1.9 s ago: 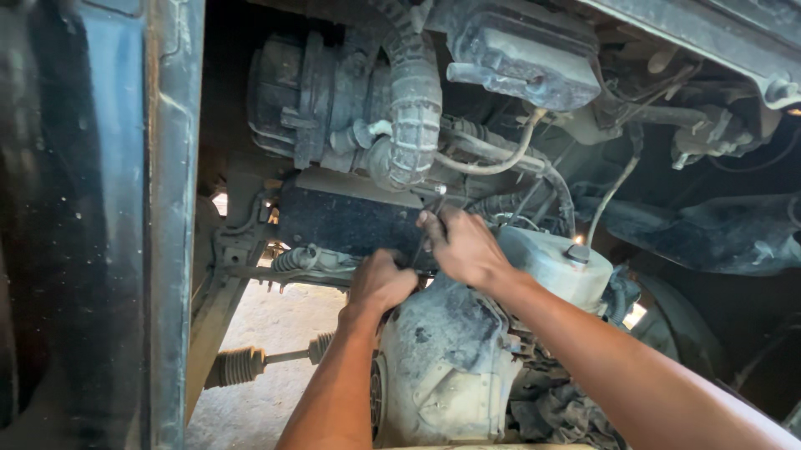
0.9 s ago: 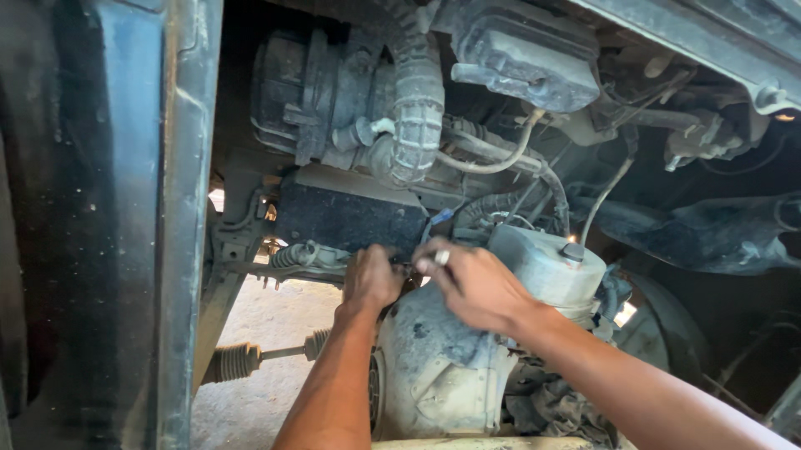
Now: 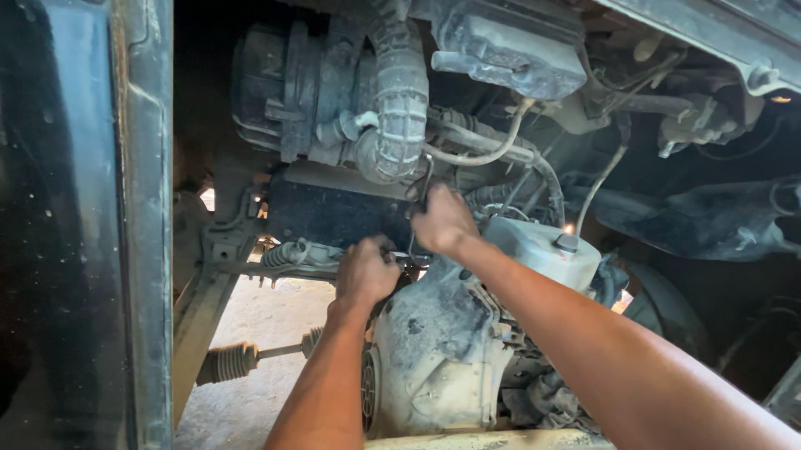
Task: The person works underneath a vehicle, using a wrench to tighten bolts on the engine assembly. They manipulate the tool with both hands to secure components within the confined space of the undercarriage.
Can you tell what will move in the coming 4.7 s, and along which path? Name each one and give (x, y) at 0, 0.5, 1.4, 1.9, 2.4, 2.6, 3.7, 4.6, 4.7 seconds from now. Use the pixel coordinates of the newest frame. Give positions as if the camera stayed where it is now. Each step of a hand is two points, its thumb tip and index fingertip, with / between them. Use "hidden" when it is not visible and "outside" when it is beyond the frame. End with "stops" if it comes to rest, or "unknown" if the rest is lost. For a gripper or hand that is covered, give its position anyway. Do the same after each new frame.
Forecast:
silver offset ring wrench: (421, 206) (406, 301) (416, 214) (402, 310) (416, 208) (426, 209) (414, 210) (399, 313) (400, 312)
right hand: (413, 210)/(418, 197) (408, 332)/(407, 319) (419, 199)/(423, 198) (416, 354)/(406, 345) (417, 195)/(425, 192) (426, 207)/(436, 207) (418, 172)/(430, 176) (411, 361)/(404, 348) (409, 354)/(399, 349)

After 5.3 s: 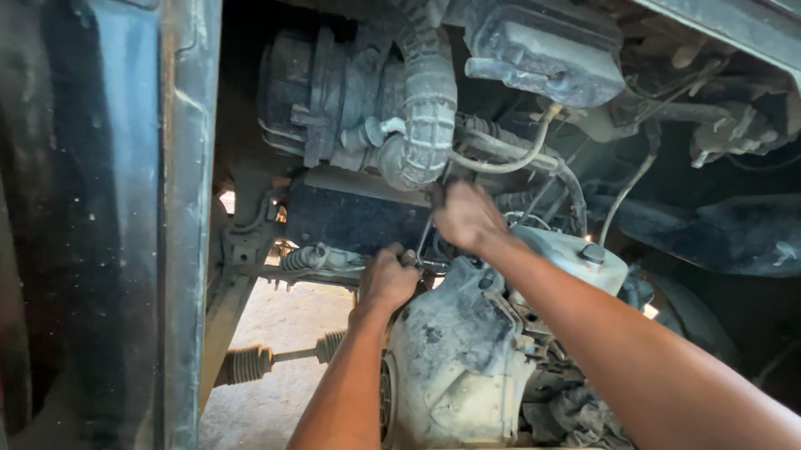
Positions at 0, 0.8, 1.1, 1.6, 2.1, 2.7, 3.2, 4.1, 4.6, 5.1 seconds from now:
silver offset ring wrench: (432, 215) (419, 309) (427, 217) (462, 212) (470, 211) (466, 214) (455, 204) (464, 253) (389, 324) (363, 360)
short metal socket tool: (427, 264) (429, 265) (427, 261) hidden hidden hidden hidden hidden hidden (361, 426)
left hand: (410, 254)/(405, 257) (411, 253)/(406, 257) (408, 247)/(403, 256) (438, 273)/(433, 260) (436, 264)/(431, 252) (434, 269)/(432, 262) (421, 247)/(428, 250) (419, 290)/(420, 275) (360, 398)/(351, 402) (340, 448)/(358, 440)
right hand: (435, 196)/(447, 204) (433, 342)/(420, 338) (428, 185)/(433, 196) (458, 202)/(465, 221) (464, 204)/(469, 222) (464, 201)/(463, 216) (459, 197)/(458, 208) (465, 255)/(456, 258) (389, 331)/(391, 326) (362, 353)/(382, 344)

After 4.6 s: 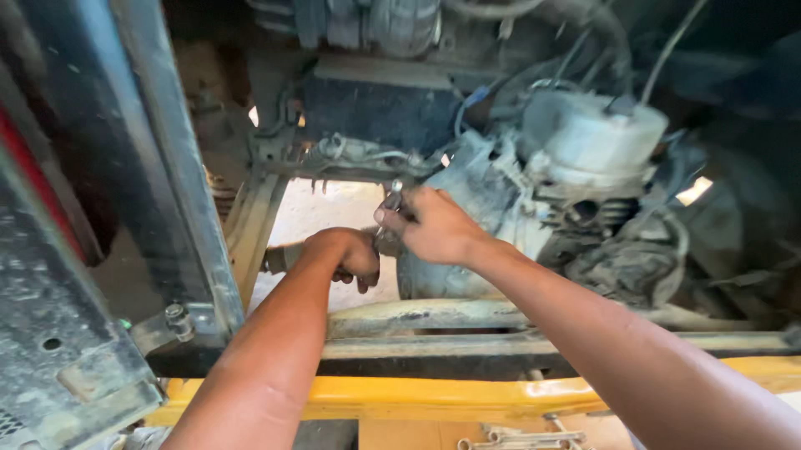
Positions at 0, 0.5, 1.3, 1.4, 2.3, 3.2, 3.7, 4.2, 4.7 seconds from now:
silver offset ring wrench: (387, 220) (366, 250) (371, 230) (372, 231) (423, 247) (422, 268) (423, 267) (410, 260) (403, 266)
left hand: (371, 288)/(364, 292) (356, 325)/(374, 323) (356, 310)/(355, 311) (363, 311)/(362, 313) (395, 328)/(399, 326) (407, 327)/(401, 320) (411, 327)/(411, 323) (413, 331)/(413, 321) (400, 340)/(404, 342)
right hand: (378, 215)/(385, 217) (353, 231)/(376, 230) (349, 189)/(379, 209) (353, 185)/(377, 203) (414, 210)/(422, 237) (410, 234)/(422, 252) (413, 236)/(429, 248) (405, 235)/(418, 225) (393, 239)/(409, 210)

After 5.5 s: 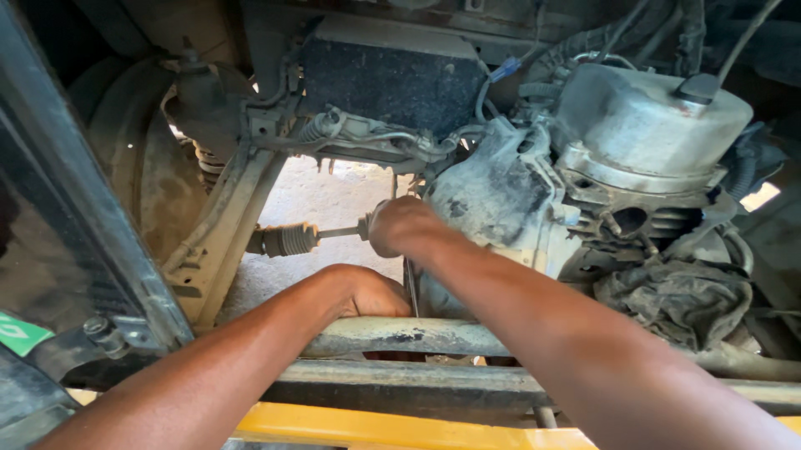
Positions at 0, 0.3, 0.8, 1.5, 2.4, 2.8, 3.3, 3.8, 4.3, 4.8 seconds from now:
silver offset ring wrench: (407, 260) (406, 269) (413, 261) (414, 267) (408, 269) (422, 265) (422, 253) (461, 267) (412, 259) (415, 266)
right hand: (393, 240)/(398, 241) (395, 270)/(400, 263) (413, 239)/(413, 232) (412, 250)/(412, 242) (398, 252)/(401, 238) (410, 234)/(411, 226) (416, 244)/(406, 187) (452, 273)/(450, 255) (394, 237)/(401, 228) (403, 236)/(402, 225)

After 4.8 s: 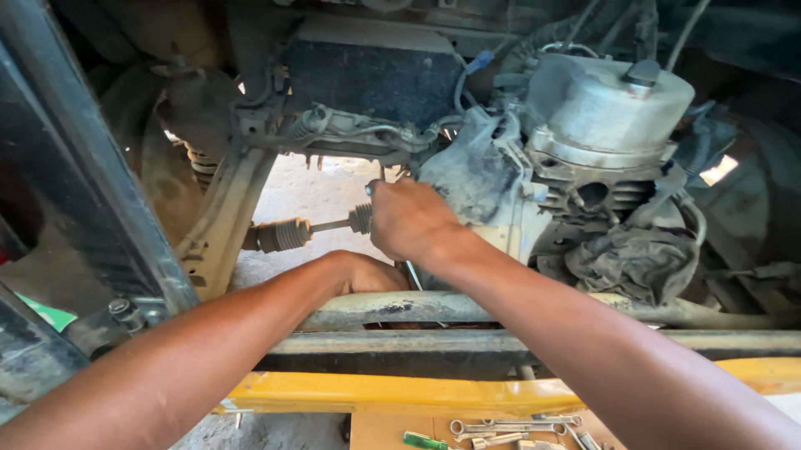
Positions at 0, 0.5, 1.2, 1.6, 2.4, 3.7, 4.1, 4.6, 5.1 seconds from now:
silver offset ring wrench: (402, 247) (458, 238) (391, 251) (399, 247) (424, 233) (422, 222) (421, 225) (416, 221) (421, 225)
left hand: (408, 316)/(414, 318) (407, 314)/(412, 322) (409, 322)/(411, 330) (409, 320)/(416, 320) (411, 312)/(409, 319) (400, 294)/(400, 279) (407, 296)/(409, 289) (403, 298)/(405, 295) (401, 298)/(403, 296)
right hand: (389, 218)/(387, 209) (440, 231)/(441, 198) (375, 228)/(375, 220) (393, 230)/(396, 224) (425, 231)/(419, 207) (421, 229)/(417, 169) (418, 237)/(412, 170) stops

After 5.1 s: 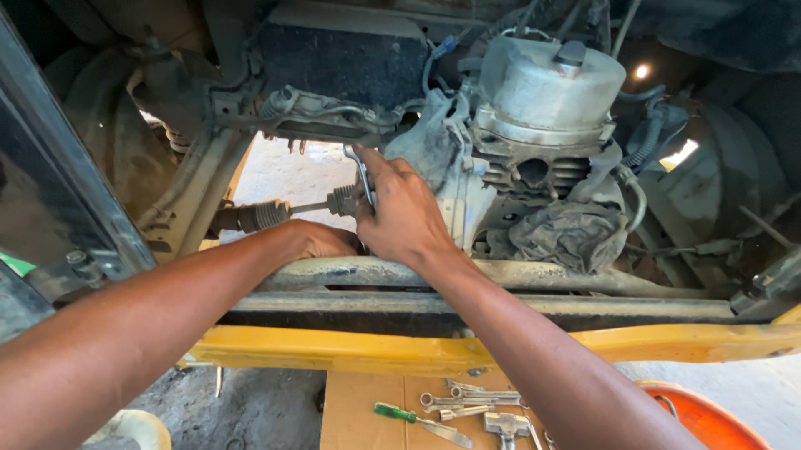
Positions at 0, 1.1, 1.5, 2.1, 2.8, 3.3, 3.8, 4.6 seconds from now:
left hand: (369, 276)/(375, 277) (371, 274)/(375, 277) (366, 274)/(362, 281) (373, 277)/(374, 287) (370, 280)/(375, 284) (368, 280)/(369, 290) (366, 286)/(364, 299) (368, 290)/(368, 300)

